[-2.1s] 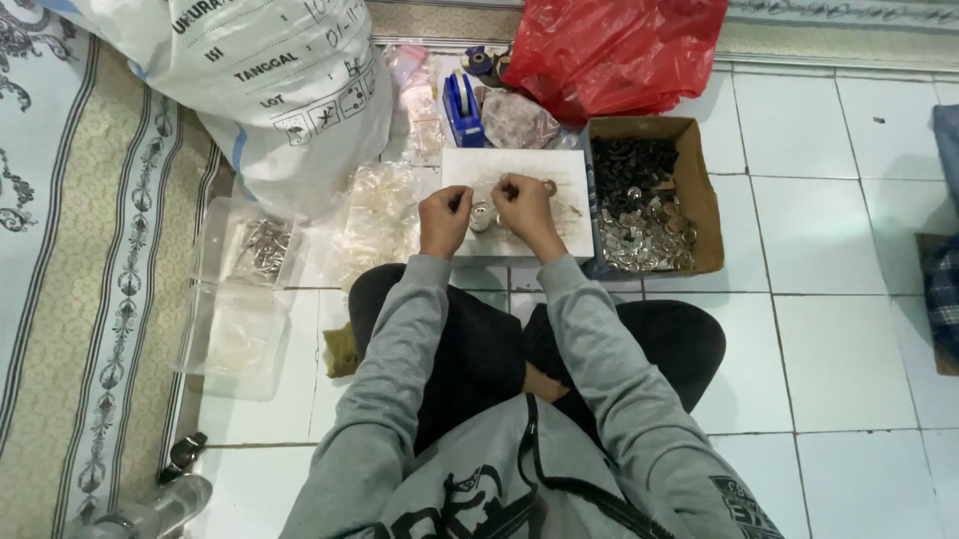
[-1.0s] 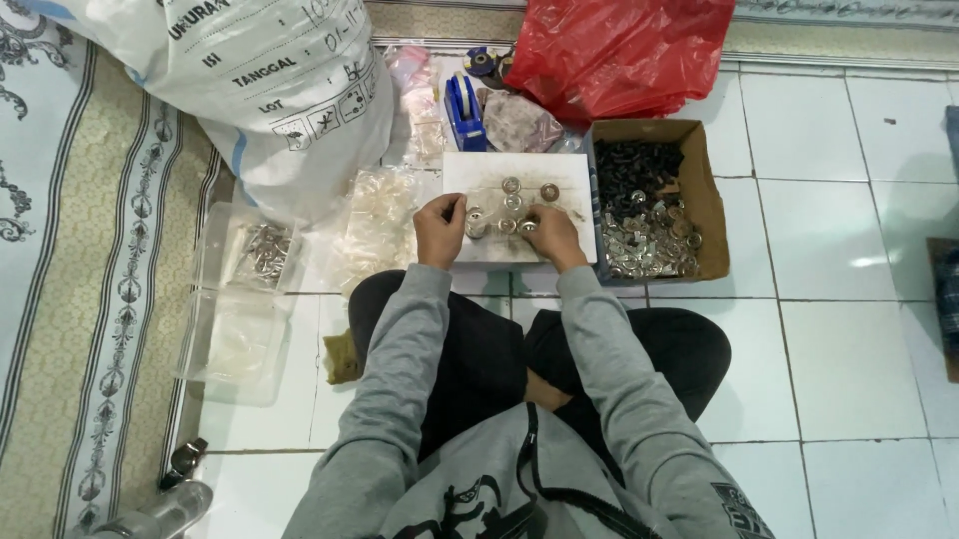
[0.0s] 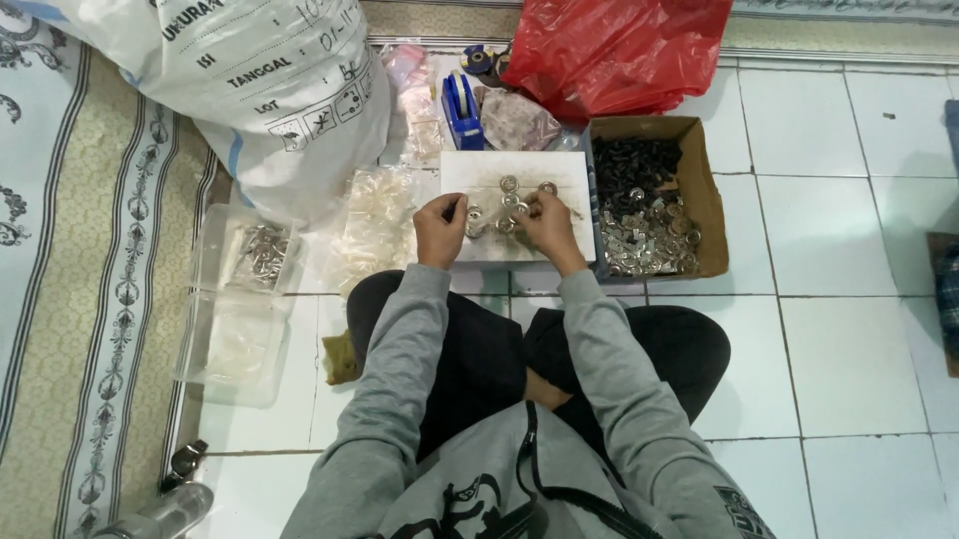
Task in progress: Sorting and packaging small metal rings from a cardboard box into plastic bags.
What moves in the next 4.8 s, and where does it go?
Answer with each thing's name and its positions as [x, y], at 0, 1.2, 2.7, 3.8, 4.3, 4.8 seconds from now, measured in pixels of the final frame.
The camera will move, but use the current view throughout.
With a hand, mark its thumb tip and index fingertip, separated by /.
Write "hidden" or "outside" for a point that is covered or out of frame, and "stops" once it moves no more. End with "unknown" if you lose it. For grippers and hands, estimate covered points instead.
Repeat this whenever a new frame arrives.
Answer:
small clear plastic bag: [475, 220] [475, 222] [480, 216] [485, 207] stops
silver metal ring: [547, 189] [546, 194] [536, 189] [512, 183] [492, 183] hidden
left hand: [463, 201]/[462, 199] [460, 202]/[462, 201] [468, 192]/[469, 192] [480, 179]/[480, 180] [474, 180]/[477, 181] [475, 189]/[473, 175]
right hand: [515, 218]/[521, 206] [533, 221]/[548, 206] [518, 202]/[528, 186] [508, 190]/[518, 184] [494, 193]/[496, 182] [502, 182]/[506, 176]

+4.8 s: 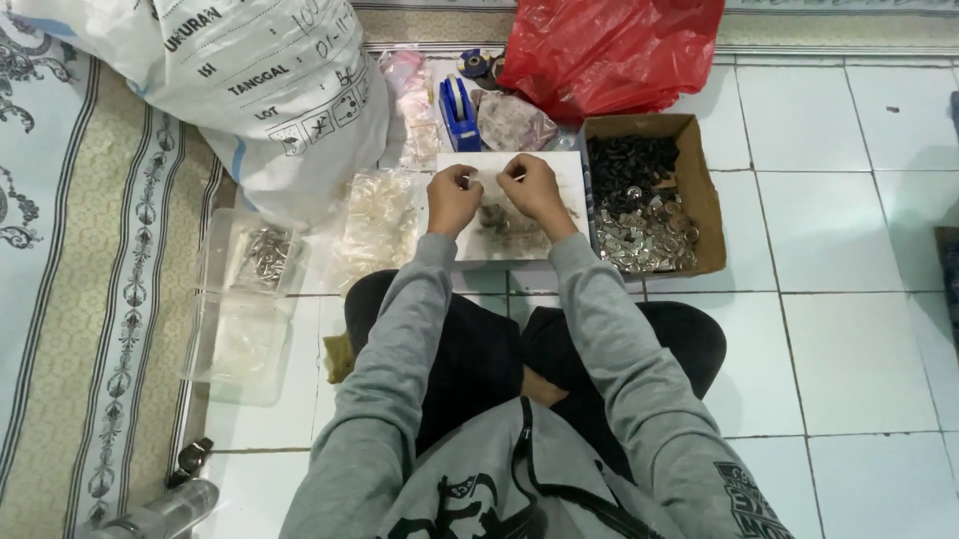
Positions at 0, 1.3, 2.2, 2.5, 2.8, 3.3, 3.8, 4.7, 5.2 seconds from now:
small clear plastic bag: [491, 207] [492, 212] [519, 206] [512, 220] [523, 214] [515, 219] [507, 212] [499, 190] [497, 189]
left hand: [474, 187]/[473, 174] [477, 183]/[474, 184] [517, 192]/[515, 181] [497, 200]/[477, 189] [508, 202]/[506, 196] [502, 198]/[498, 196] [499, 190]/[496, 192] [486, 168]/[488, 158] [489, 169]/[487, 164]
right hand: [502, 179]/[505, 174] [502, 234]/[507, 222] [529, 198]/[529, 183] [533, 226]/[536, 215] [532, 228]/[539, 208] [542, 240]/[537, 235] [508, 201]/[513, 195] [507, 229]/[511, 207] [538, 181]/[530, 182]

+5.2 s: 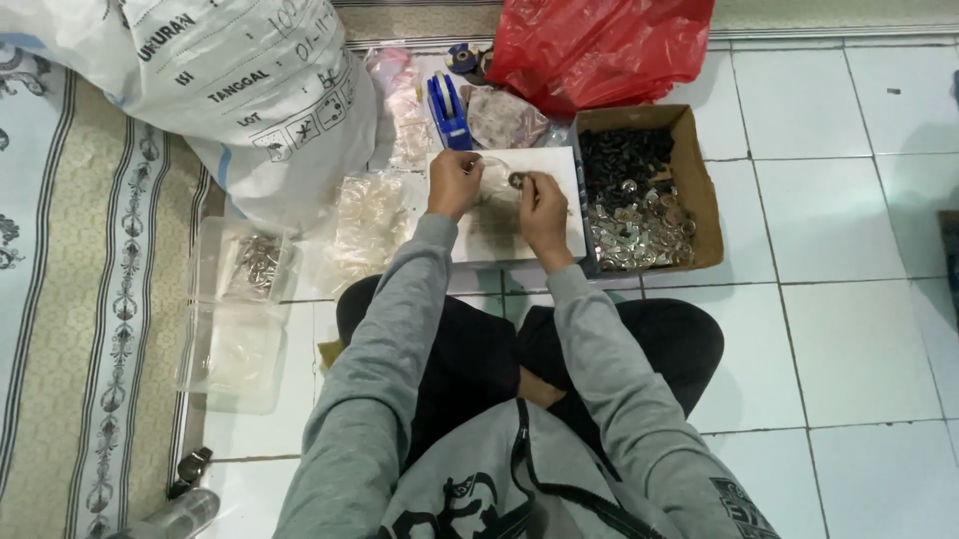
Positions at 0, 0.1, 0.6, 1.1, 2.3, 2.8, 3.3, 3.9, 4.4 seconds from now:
small clear plastic bag: [489, 186] [494, 186] [483, 177] [495, 160] [496, 223] [508, 226] stops
left hand: [480, 165]/[478, 159] [483, 168]/[481, 162] [480, 155]/[485, 143] [486, 142]/[493, 128] [520, 257]/[493, 222] [511, 243]/[505, 209] [489, 205]/[487, 201] [496, 195]/[491, 188] [511, 222]/[516, 196]
right hand: [529, 177]/[521, 179] [511, 169]/[505, 167] [496, 166]/[499, 158] [511, 140]/[513, 135] [520, 252]/[517, 236] [535, 248]/[534, 239] stops

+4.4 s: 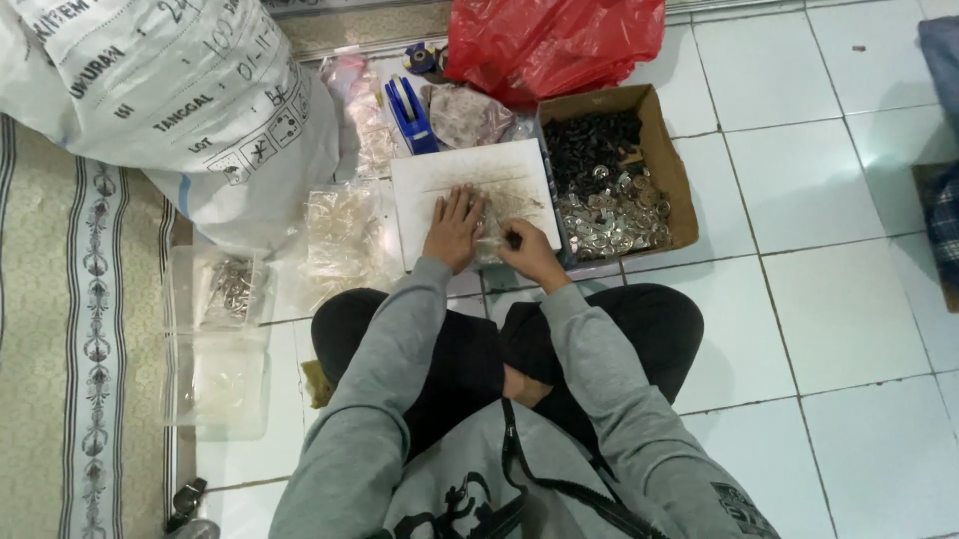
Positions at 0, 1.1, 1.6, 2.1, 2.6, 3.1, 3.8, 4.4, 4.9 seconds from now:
left hand: [480, 225]/[482, 197] [480, 271]/[480, 264] [474, 278]/[477, 275] [485, 287]/[487, 268] [453, 231]/[443, 225] [455, 197]/[440, 197] [455, 192]/[453, 173] [484, 226]/[466, 188] [494, 239]/[487, 203]
right hand: [501, 249]/[501, 237] [495, 254]/[491, 248] [502, 261]/[500, 261] [503, 263]/[490, 260] [512, 262]/[494, 253] [500, 253]/[483, 250] [497, 262]/[489, 249] stops

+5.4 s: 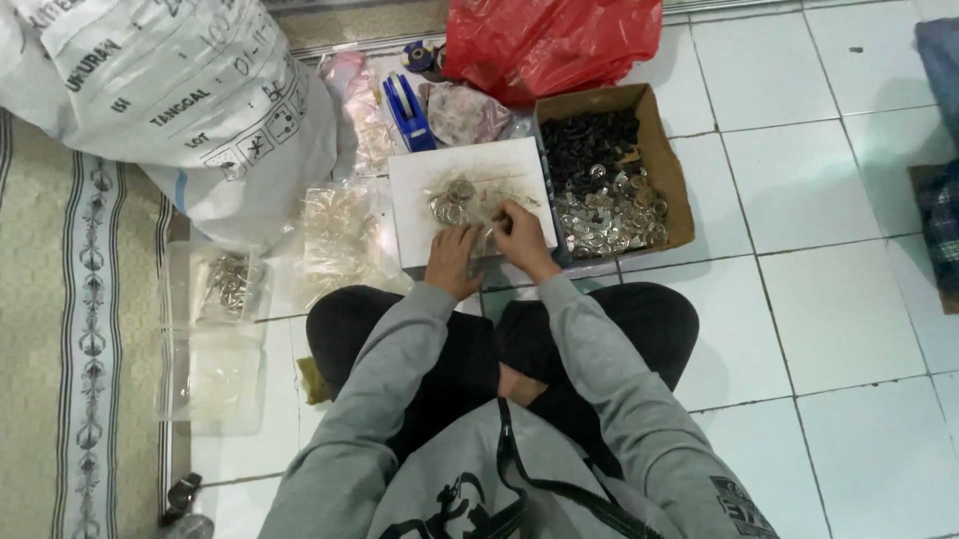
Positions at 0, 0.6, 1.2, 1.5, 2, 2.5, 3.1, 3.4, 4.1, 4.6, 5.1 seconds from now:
small clear plastic bag: [463, 213] [464, 201] [463, 202] [463, 204] [468, 207] [464, 204] [465, 201] [464, 204] [449, 192] stops
left hand: [480, 273]/[481, 223] [445, 209]/[453, 205] [446, 208]/[456, 217] [449, 211]/[446, 211] [480, 229]/[464, 195] [480, 241]/[483, 207] [487, 240]/[485, 208] [501, 245]/[489, 206] [495, 239]/[488, 202] [497, 238]/[489, 198] [496, 233]/[488, 194]
right hand: [497, 230]/[494, 220] [474, 222]/[473, 199] [474, 186]/[478, 198] [474, 186]/[476, 197] [478, 197]/[490, 195] [473, 186]/[473, 178] [471, 178]/[473, 171] [467, 151]/[471, 157] [419, 126]/[428, 130] [418, 122]/[423, 125] [427, 141]/[444, 141]

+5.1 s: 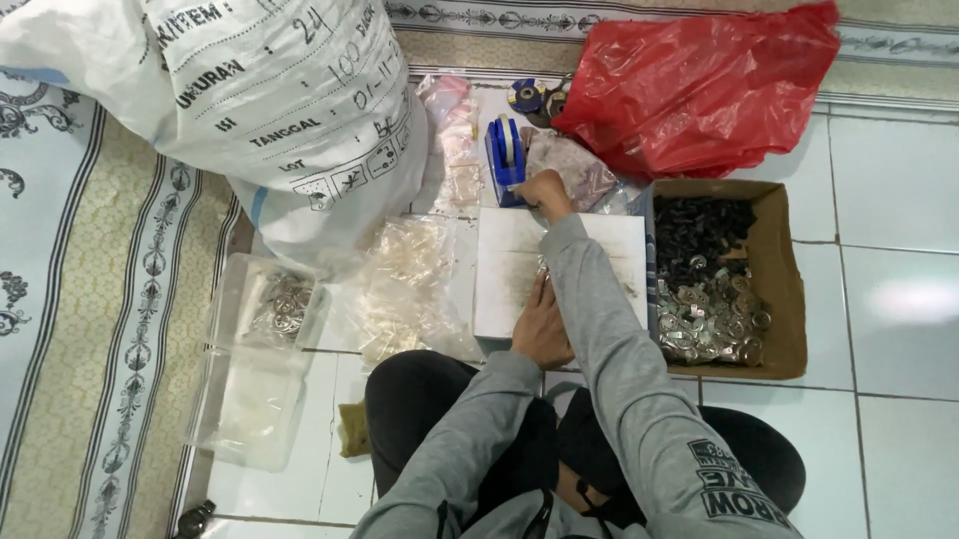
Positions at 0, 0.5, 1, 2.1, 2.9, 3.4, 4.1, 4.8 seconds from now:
small clear plastic bag: [544, 266] [548, 265] [553, 264] [558, 281] [557, 274] [561, 280] [561, 285] [552, 292]
strip of clear tape: [512, 187] [531, 187] [554, 186] [559, 262] hidden hidden hidden hidden
left hand: [588, 330]/[586, 284] [589, 335]/[583, 289] [585, 335]/[577, 294] [593, 333]/[588, 294] [593, 334]/[590, 292] [567, 309]/[568, 295] [524, 247]/[517, 253] [523, 300]/[510, 267]
right hand: [517, 193]/[533, 194] [532, 195]/[536, 192] [543, 189]/[545, 183] [559, 264]/[564, 261] [566, 255]/[588, 240] [608, 255]/[608, 247] [586, 271]/[585, 261] [566, 278]/[574, 271]

